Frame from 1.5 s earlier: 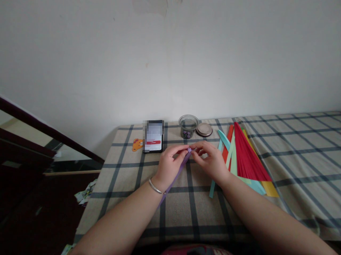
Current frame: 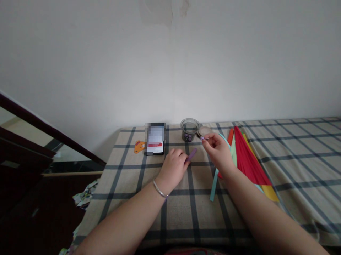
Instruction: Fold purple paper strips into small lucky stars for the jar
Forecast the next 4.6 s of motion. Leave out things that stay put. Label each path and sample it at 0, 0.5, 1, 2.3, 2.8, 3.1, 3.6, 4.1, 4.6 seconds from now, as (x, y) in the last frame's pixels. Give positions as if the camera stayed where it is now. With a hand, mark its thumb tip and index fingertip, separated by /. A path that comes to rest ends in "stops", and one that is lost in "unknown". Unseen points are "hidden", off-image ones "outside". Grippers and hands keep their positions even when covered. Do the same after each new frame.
small purple paper star: (203, 140) (194, 129) hidden hidden hidden hidden hidden hidden hidden
bunch of purple paper strips: (191, 156) (191, 156) (192, 157) (171, 191) (170, 195) (170, 195) (169, 196) (167, 202) (166, 201)
left hand: (188, 162)/(189, 160) (188, 163)/(188, 162) (185, 162)/(186, 162) (193, 157)/(191, 155) (192, 158)/(192, 152) (191, 155)/(192, 152) (187, 153)/(189, 151) (190, 157)/(191, 153) (190, 153)/(190, 156)
right hand: (202, 140)/(204, 140) (194, 129)/(196, 130) (202, 143)/(200, 140) (195, 151)/(192, 146) (195, 151)/(193, 152) (195, 152)/(194, 153) (194, 153)/(193, 154) (194, 155)/(194, 157) (193, 155)/(193, 159)

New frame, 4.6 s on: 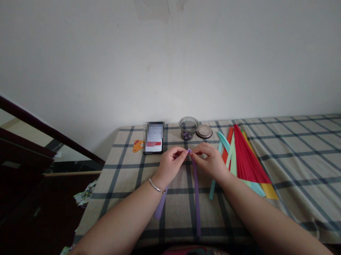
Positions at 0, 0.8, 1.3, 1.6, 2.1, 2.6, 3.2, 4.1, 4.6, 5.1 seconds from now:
single purple paper strip: (197, 190) (192, 179) (182, 183) (171, 190) (186, 154) (188, 151) stops
left hand: (188, 152)/(188, 155) (182, 151)/(178, 139) (193, 159)/(192, 154) (189, 156)/(192, 154) (191, 157)/(188, 152) (183, 149)/(184, 148) (188, 151)/(186, 151) (187, 151)/(187, 151) (189, 151)/(185, 149) (188, 151)/(184, 150)
right hand: (191, 153)/(191, 158) (198, 145)/(200, 146) (195, 149)/(197, 151) (194, 150)/(194, 154) (195, 147)/(197, 157) (192, 153)/(191, 156) (193, 153)/(192, 150) (190, 155)/(192, 155) (191, 153)/(194, 153) (192, 154)/(189, 146)

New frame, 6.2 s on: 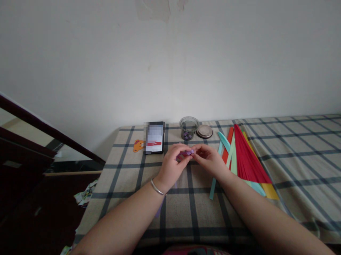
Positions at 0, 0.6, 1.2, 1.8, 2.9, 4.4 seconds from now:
right hand: (191, 154)/(190, 152) (191, 153)/(190, 152) (193, 151)/(191, 153) (193, 151)/(191, 153) (196, 151)/(199, 154) (194, 151)/(198, 155)

